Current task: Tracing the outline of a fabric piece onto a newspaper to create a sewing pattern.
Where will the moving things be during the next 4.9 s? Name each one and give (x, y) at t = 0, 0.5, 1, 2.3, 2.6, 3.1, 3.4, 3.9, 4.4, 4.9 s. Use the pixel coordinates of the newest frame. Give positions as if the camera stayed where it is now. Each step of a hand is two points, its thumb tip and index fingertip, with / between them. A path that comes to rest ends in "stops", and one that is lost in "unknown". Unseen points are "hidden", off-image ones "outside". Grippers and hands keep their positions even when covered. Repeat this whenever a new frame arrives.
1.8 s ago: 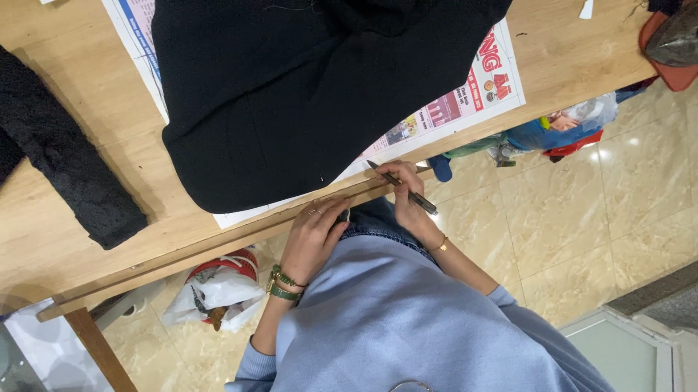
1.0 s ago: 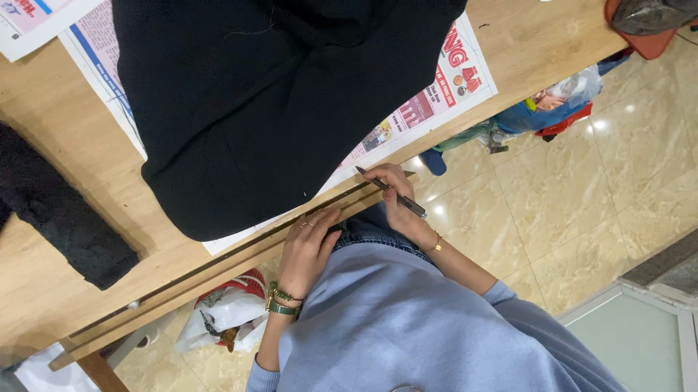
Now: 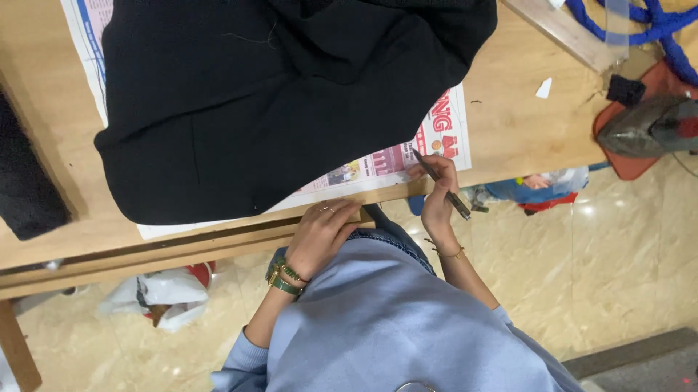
black fabric garment: (278, 98) (278, 98) (278, 98) (292, 96) (292, 99) (303, 93) (293, 99) stops
dark pen: (442, 184) (470, 165) (525, 132) (494, 80) stops
long wooden drawer: (180, 258) (180, 258) (180, 258) (180, 258) (180, 258) (197, 248) (204, 238) hidden hidden hidden
left hand: (356, 225)/(362, 205) (388, 211)/(391, 193) (407, 200)/(412, 181) (390, 197)/(390, 180) (366, 204)/(367, 191) (282, 229)/(282, 220) (260, 229)/(274, 211) (254, 230)/(279, 201) (266, 207)/(260, 205) (264, 215)/(246, 209)
right hand: (450, 183)/(425, 161) (472, 154)/(451, 147) (518, 113)/(510, 107) (465, 71)/(486, 67) stops

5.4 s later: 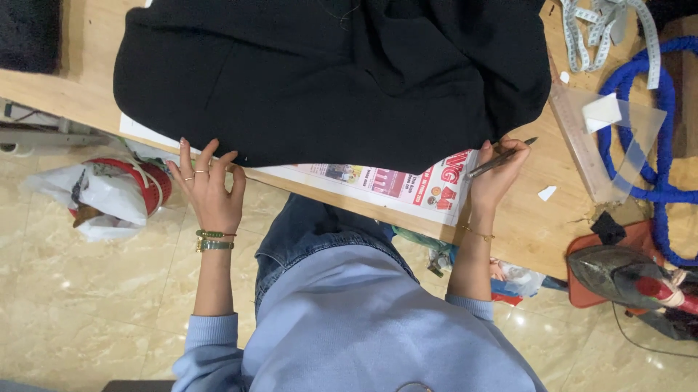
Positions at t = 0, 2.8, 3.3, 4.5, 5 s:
black fabric garment: (333, 78) outside outside stops
dark pen: (502, 158) hidden (519, 170) (562, 142) (550, 116)
clear plastic set square: (619, 139) (619, 139) (619, 139) (638, 149) (636, 148)
left hand: (236, 167)/(235, 155) outside (197, 55)/(183, 19) (421, 43)/outside (380, 129)/(380, 86)

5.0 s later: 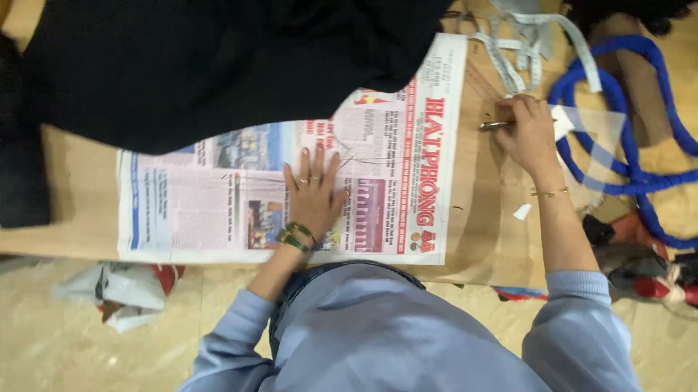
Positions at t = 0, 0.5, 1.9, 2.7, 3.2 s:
dark pen: (504, 125) (505, 93) (501, 112) (515, 133) (545, 98)
clear plastic set square: (587, 147) (590, 146) (577, 157) (580, 194) (604, 179)
translucent straight ruler: (507, 109) (507, 109) (489, 140) (500, 149) (525, 112)
left hand: (350, 188)/(337, 152) (312, 235)/(292, 204) (313, 240)/(292, 210) stops
right hand: (508, 128)/(505, 102) (509, 107)/(523, 96) (485, 122)/(501, 113) (497, 134)/(516, 132) (532, 99)/(550, 94)

